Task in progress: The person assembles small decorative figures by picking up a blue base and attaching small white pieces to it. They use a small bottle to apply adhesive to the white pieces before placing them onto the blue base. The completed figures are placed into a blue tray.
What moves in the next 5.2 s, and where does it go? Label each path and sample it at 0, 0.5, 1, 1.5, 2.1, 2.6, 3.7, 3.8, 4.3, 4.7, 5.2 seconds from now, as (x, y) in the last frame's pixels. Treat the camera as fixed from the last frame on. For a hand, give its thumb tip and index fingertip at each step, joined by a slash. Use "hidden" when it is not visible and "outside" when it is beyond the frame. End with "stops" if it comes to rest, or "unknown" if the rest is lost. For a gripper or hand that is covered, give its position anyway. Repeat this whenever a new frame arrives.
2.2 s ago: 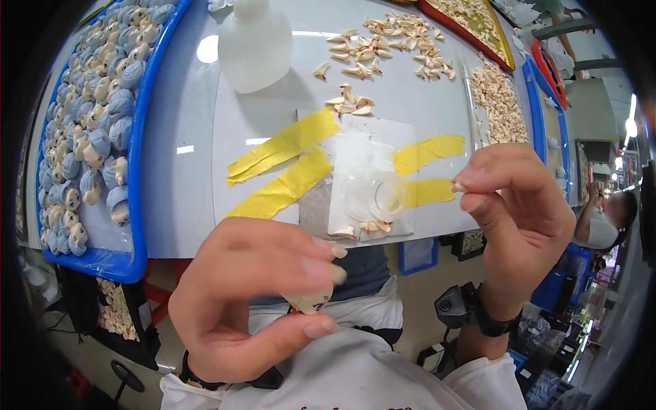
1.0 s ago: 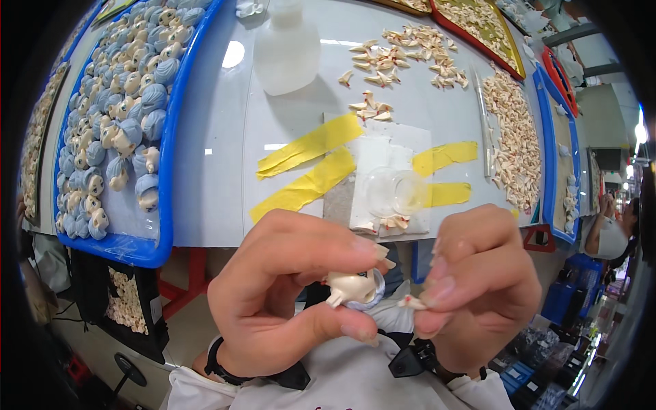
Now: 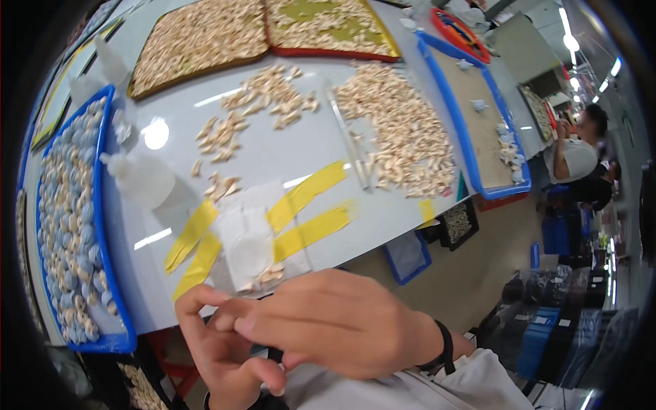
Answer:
blue-haired doll head: (454, 197) (502, 148) hidden hidden hidden hidden hidden hidden hidden hidden hidden
blue-haired doll head: hidden hidden hidden hidden (82, 285) (108, 341) (171, 316) (173, 322) (183, 325) (196, 337) (220, 352)
small cream pointed ear piece: hidden hidden hidden hidden (459, 154) (452, 176) (267, 251) (263, 260) (261, 250) (302, 277) (320, 298)
left hand: (279, 375)/(211, 292) (160, 378)/(124, 321) (68, 287)/(54, 261) (89, 316)/(74, 283) (82, 301)/(70, 279) (119, 345)/(95, 331) (179, 353)/(164, 308) (179, 354)/(161, 308) (189, 343)/(173, 300) (208, 358)/(190, 312) (239, 388)/(215, 343)
right hand: (297, 354)/(262, 313) (502, 153)/(502, 134) (437, 148)/(435, 136) (444, 134)/(443, 130) (465, 158)/(466, 152) (456, 180)/(464, 163) (286, 245)/(276, 236) (282, 248)/(268, 242) (282, 240)/(272, 231) (295, 288)/(321, 257) (311, 309)/(340, 274)

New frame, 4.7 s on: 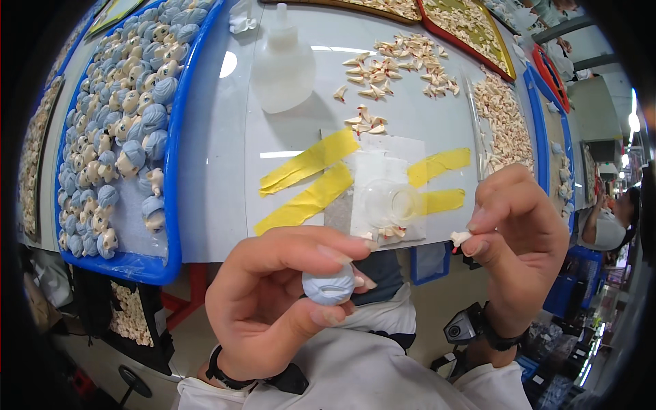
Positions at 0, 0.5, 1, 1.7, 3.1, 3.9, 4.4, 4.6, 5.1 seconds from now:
blue-haired doll head: (329, 283) (342, 308) (373, 309) (387, 332) (306, 295) (299, 305) (316, 296) (328, 297) (348, 298)
small cream pointed ear piece: (460, 239) (471, 263) (470, 305) (402, 330) (301, 315) (270, 308) hidden hidden hidden
small cream pointed ear piece: hidden hidden hidden hidden (457, 82) (498, 230) (490, 254) (483, 268) (490, 211)
left hand: (359, 315)/(314, 248) (351, 355)/(341, 294) (397, 348)/(376, 285) (409, 330)/(409, 300) (355, 336)/(303, 263) (354, 340)/(299, 282) (358, 333)/(327, 301) (364, 334)/(337, 293) (366, 337)/(355, 285)
right hand: (456, 247)/(481, 225) (472, 270)/(487, 245) (473, 321)/(485, 280) (395, 311)/(423, 322) (468, 88)/(465, 79) (502, 231)/(503, 220) (491, 258)/(489, 244) (488, 268)/(489, 250) (483, 221)/(498, 208)

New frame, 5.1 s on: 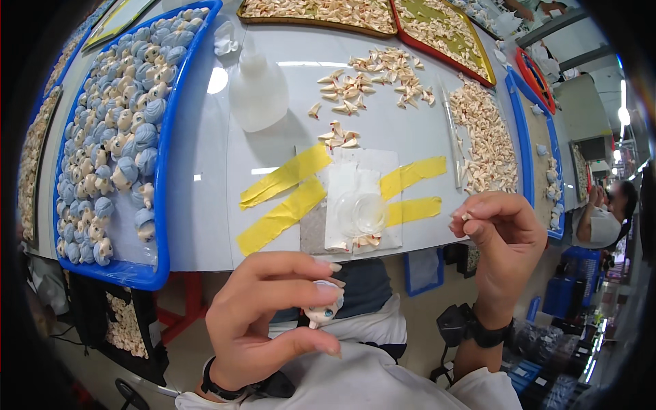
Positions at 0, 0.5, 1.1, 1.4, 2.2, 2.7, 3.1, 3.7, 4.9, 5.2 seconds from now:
blue-haired doll head: (323, 303) (306, 295) (291, 281) (320, 298) (363, 313) (548, 187) hidden hidden hidden hidden
small cream pointed ear piece: (465, 216) (383, 209) (372, 204) (362, 293) (385, 309) hidden hidden hidden hidden hidden
left hand: (343, 342)/(328, 291) (326, 326)/(307, 269) (315, 327)/(282, 238) (339, 342)/(312, 261) (380, 336)/(372, 291) (141, 260)/(113, 218) (93, 231)/(71, 194) (98, 187)/(82, 162) (91, 183)/(76, 173) (97, 187)/(87, 166)
right hand: (460, 226)/(474, 213) (406, 220)/(405, 207) (398, 215)/(401, 205) (372, 292)/(389, 273) (371, 364)/(386, 262) (543, 190)/(544, 180) (538, 181)/(540, 168) (494, 160)/(498, 153) (508, 150)/(507, 144) (511, 149)/(512, 147)

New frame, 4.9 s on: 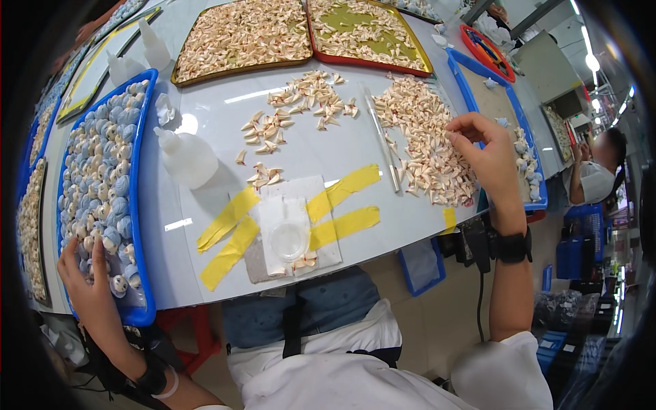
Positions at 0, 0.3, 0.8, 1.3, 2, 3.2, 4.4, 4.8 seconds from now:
blue-haired doll head: hidden hidden (80, 259) (195, 316) (234, 303) (294, 326) (238, 313) (246, 317)
small cream pointed ear piece: (449, 133) (454, 132) (458, 148) (312, 242) (306, 227) (304, 329) (251, 318) (248, 328)
small cream pointed ear piece: hidden hidden hidden hidden hidden hidden (382, 145) (417, 201)
left hand: (91, 243)/(77, 236) (97, 247)/(86, 231) (81, 259)/(75, 246) (222, 354)/(176, 297) (250, 348)/(225, 280) (317, 332)/(286, 311) (268, 333)/(230, 297) (281, 348)/(237, 296)
right hand: (457, 136)/(456, 131) (461, 135)/(462, 133) (465, 150)/(468, 142) (333, 231)/(324, 220) (329, 224)/(321, 207) (309, 316)/(304, 324) (389, 151)/(389, 140) (420, 199)/(417, 189)

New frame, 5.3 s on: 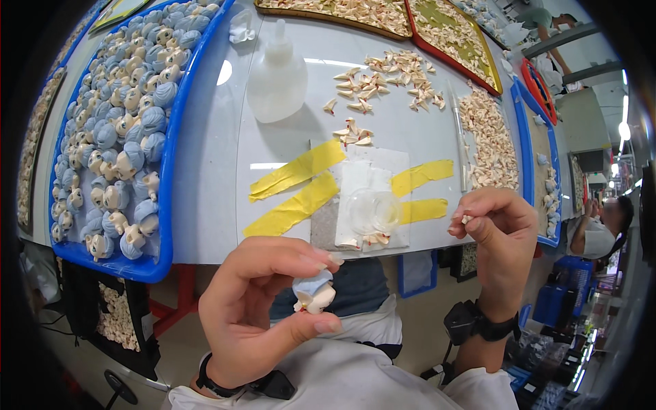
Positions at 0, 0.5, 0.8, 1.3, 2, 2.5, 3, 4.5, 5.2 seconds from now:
blue-haired doll head: (314, 291) (310, 280) (318, 277) (331, 287) (352, 311) (360, 300) (554, 216) hidden hidden
small cream pointed ear piece: (303, 304) hidden hidden hidden (331, 316) (338, 303) hidden hidden hidden
small cream pointed ear piece: (466, 218) (400, 208) (395, 204) (415, 224) (367, 313) (378, 305) hidden hidden hidden
left hand: (350, 333)/(312, 266) (334, 314)/(300, 270) (338, 319)/(308, 281) (350, 330)/(324, 267) (376, 358)/(336, 281) (372, 340)/(316, 244) (267, 346)/(214, 255) (118, 175)/(96, 136) (118, 174)/(119, 149)
right hand: (465, 223)/(471, 208) (421, 214)/(423, 207) (417, 216)/(418, 205) (406, 239)/(427, 226) (385, 309)/(385, 308) (368, 323)/(377, 289) (550, 219)/(550, 203) (500, 155)/(500, 147) (532, 172)/(525, 162)

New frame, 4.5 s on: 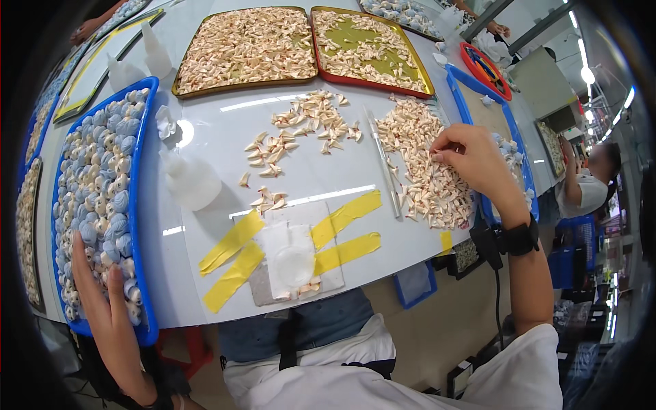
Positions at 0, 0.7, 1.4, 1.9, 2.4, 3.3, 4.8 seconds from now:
blue-haired doll head: hidden hidden (123, 324) (217, 334) (240, 327) (232, 343) (302, 368)
small cream pointed ear piece: hidden (460, 164) (473, 178) (390, 212) (318, 264) (361, 270) (311, 367)
left hand: (107, 267)/(82, 237) (106, 268)/(102, 247) (133, 335)/(106, 298) (221, 350)/(212, 303) (254, 361)/(236, 307) (221, 360)/(227, 317) (327, 385)/(288, 353)
right hand: (441, 159)/(440, 150) (474, 170)/(464, 161) (483, 180)/(478, 172) (399, 213)/(400, 199) (336, 256)/(321, 246) (358, 275)/(370, 255) (302, 368)/(310, 367)

